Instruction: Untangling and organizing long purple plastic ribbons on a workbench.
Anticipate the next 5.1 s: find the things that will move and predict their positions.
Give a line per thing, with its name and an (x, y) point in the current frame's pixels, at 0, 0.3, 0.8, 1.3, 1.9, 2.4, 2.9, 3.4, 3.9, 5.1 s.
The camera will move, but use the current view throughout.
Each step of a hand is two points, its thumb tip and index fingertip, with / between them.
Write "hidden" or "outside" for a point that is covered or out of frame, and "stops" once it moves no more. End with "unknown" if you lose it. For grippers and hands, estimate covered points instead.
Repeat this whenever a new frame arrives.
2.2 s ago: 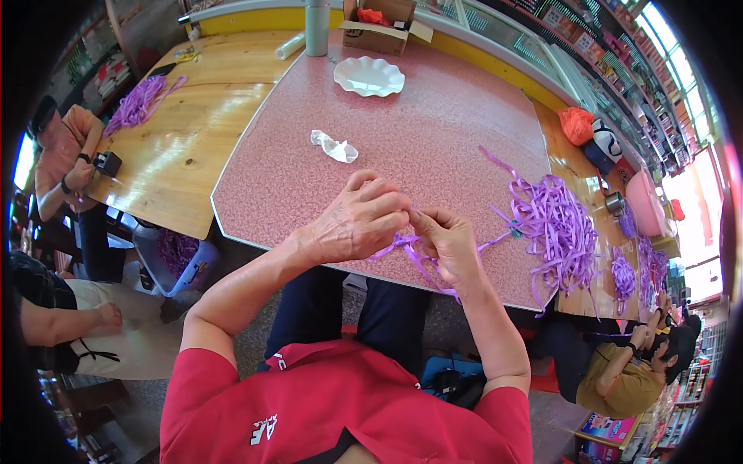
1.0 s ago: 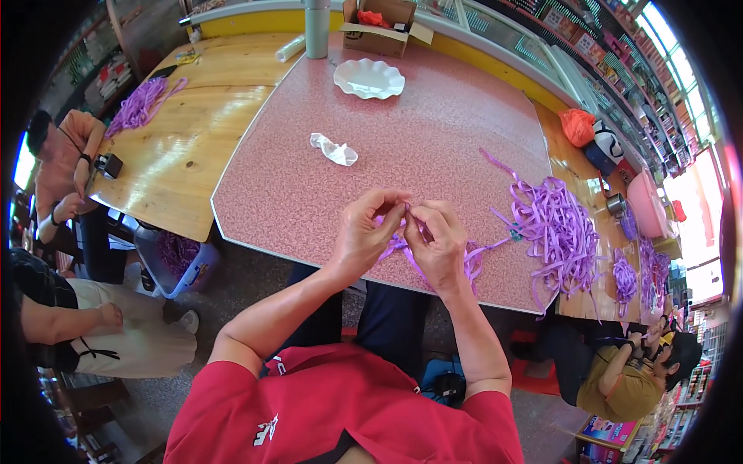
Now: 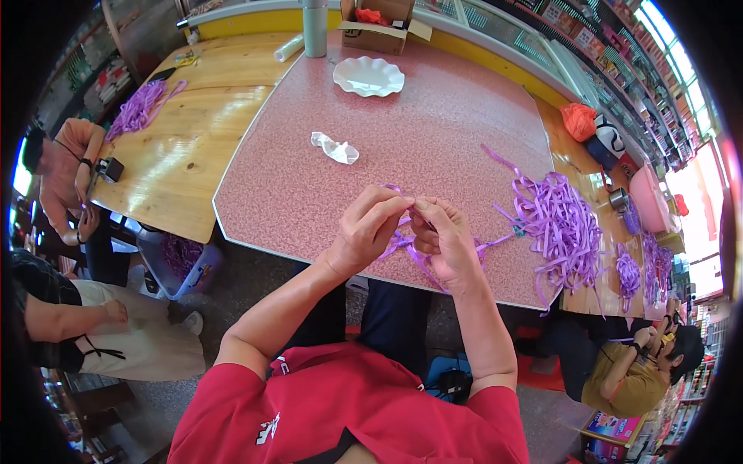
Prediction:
long purple ribbon: (406, 240) (407, 240) (411, 240) (411, 240) (414, 237) (407, 228) (427, 239) stops
long purple ribbon: hidden hidden hidden hidden hidden hidden hidden (470, 241) (459, 219) (394, 206)
left hand: (399, 210)/(407, 201) (399, 213)/(397, 205) (401, 217)/(397, 211) (406, 217)/(405, 214) (404, 217)/(405, 213) (381, 242)/(380, 235) (331, 201)/(327, 185) (451, 241)/(477, 214) (443, 209)/(467, 181) (231, 160)/(230, 175)
right hand: (421, 201)/(415, 207) (415, 211)/(409, 207) (415, 220)/(414, 214) (417, 222)/(415, 213) (425, 223)/(426, 218) (412, 235)/(412, 231) (487, 237)/(488, 224) (471, 230)/(466, 225) (460, 197)/(445, 207) (532, 247)/(530, 252)

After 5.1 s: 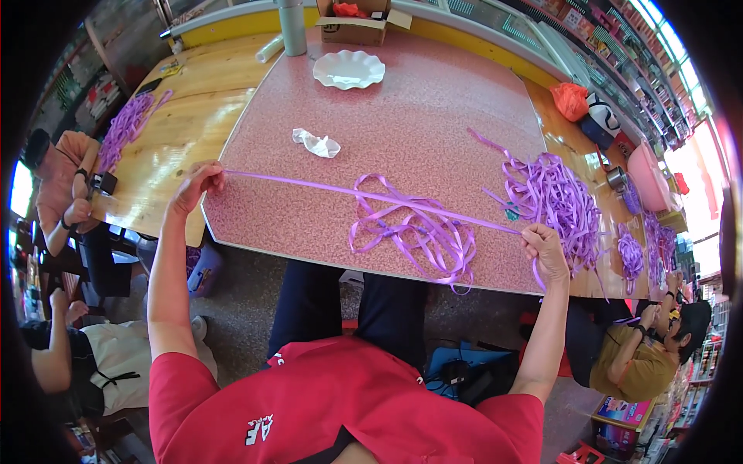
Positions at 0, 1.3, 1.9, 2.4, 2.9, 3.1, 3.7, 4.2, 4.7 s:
long purple ribbon: (377, 197) (431, 188) (430, 230) (416, 232) (421, 245) (423, 249) (421, 240) stops
left hand: (215, 164)/(215, 179) (327, 153)/(347, 144) (371, 192)/(396, 196) (411, 238)/(414, 230) (417, 252)/(412, 251) (416, 258)/(412, 256) (408, 245)/(421, 245) (410, 240)/(418, 229) (411, 243)/(416, 231)
right hand: (526, 230)/(524, 236) (571, 251)/(568, 237) (519, 221)/(518, 207) (416, 229)/(417, 220) (432, 240)/(429, 235) (433, 250)/(430, 245) (437, 238)/(430, 224) (433, 240)/(431, 227) (429, 242)/(426, 231)

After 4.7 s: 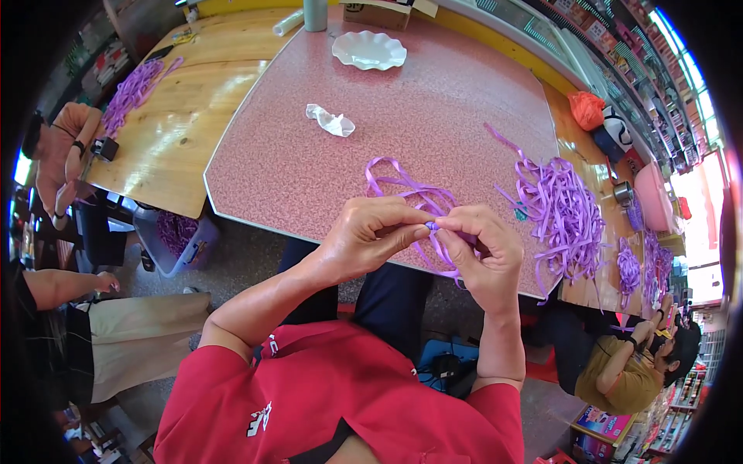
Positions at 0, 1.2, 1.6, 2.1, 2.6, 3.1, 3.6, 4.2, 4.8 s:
long purple ribbon: (433, 229) (433, 221) (425, 219) (429, 219) (428, 216) (433, 216) (436, 219) (434, 226) (427, 213)
left hand: (424, 232)/(430, 220) (420, 227)/(426, 216) (415, 225)/(421, 214) (420, 226)/(427, 213) (419, 221)/(423, 213) (422, 220)/(429, 208) (423, 224)/(431, 211) (422, 230)/(425, 218) (416, 218)/(419, 212)
right hand: (442, 233)/(441, 222) (445, 226)/(442, 218) (434, 223)/(429, 215) (436, 223)/(436, 212) (436, 224)/(439, 210) (438, 224)/(445, 213) (439, 229)/(442, 212) (440, 229)/(438, 220) (430, 219)/(430, 211)

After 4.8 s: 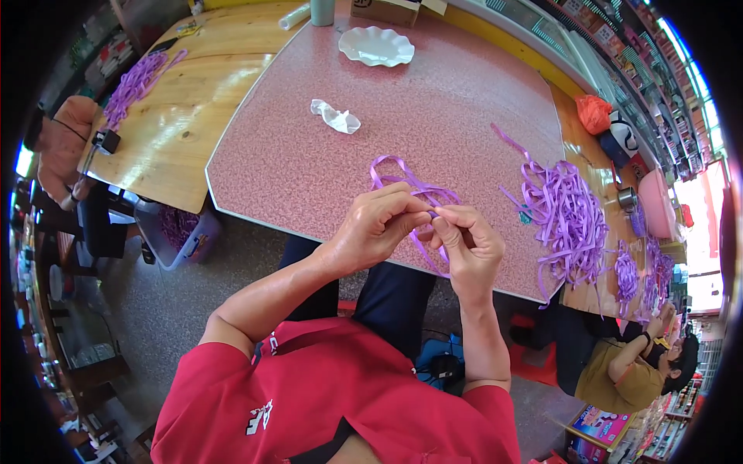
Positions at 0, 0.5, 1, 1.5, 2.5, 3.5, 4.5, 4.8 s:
long purple ribbon: (434, 216) (436, 214) (428, 227) (426, 240) (432, 224) (433, 243) (439, 227) hidden
left hand: (423, 220)/(426, 214) (429, 217)/(440, 197) (431, 233)/(420, 220) (422, 248)/(422, 230) (423, 215)/(427, 224) (423, 250)/(430, 243) (428, 230)/(434, 221) (409, 290)/(432, 272)
right hand: (437, 222)/(437, 213) (444, 217)/(448, 203) (436, 235)/(437, 220) (437, 249)/(434, 234) (437, 229)/(438, 219) (434, 250)/(437, 236) (450, 233)/(450, 218) (538, 200)/(540, 191)

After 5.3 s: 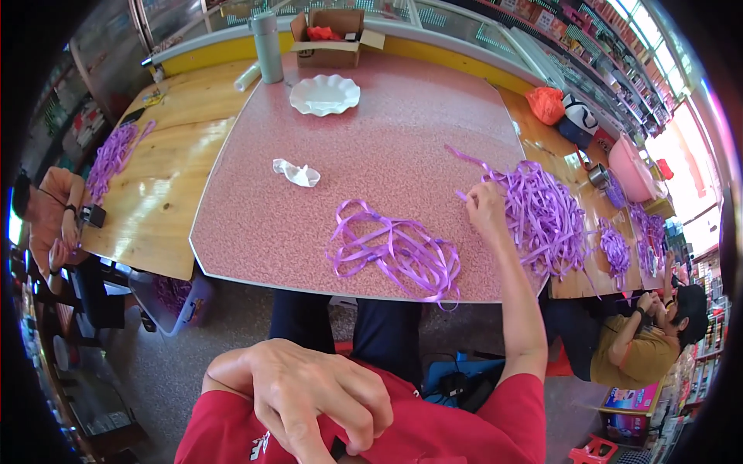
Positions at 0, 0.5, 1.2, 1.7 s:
long purple ribbon: (467, 197) (498, 174) (444, 216) (407, 216)
left hand: outside (327, 145)/(322, 124) (357, 136)/(360, 113) (392, 216)/(398, 199)
right hand: (469, 191)/(471, 192) (502, 124)/(498, 129) (434, 191)/(436, 193) (409, 209)/(405, 207)

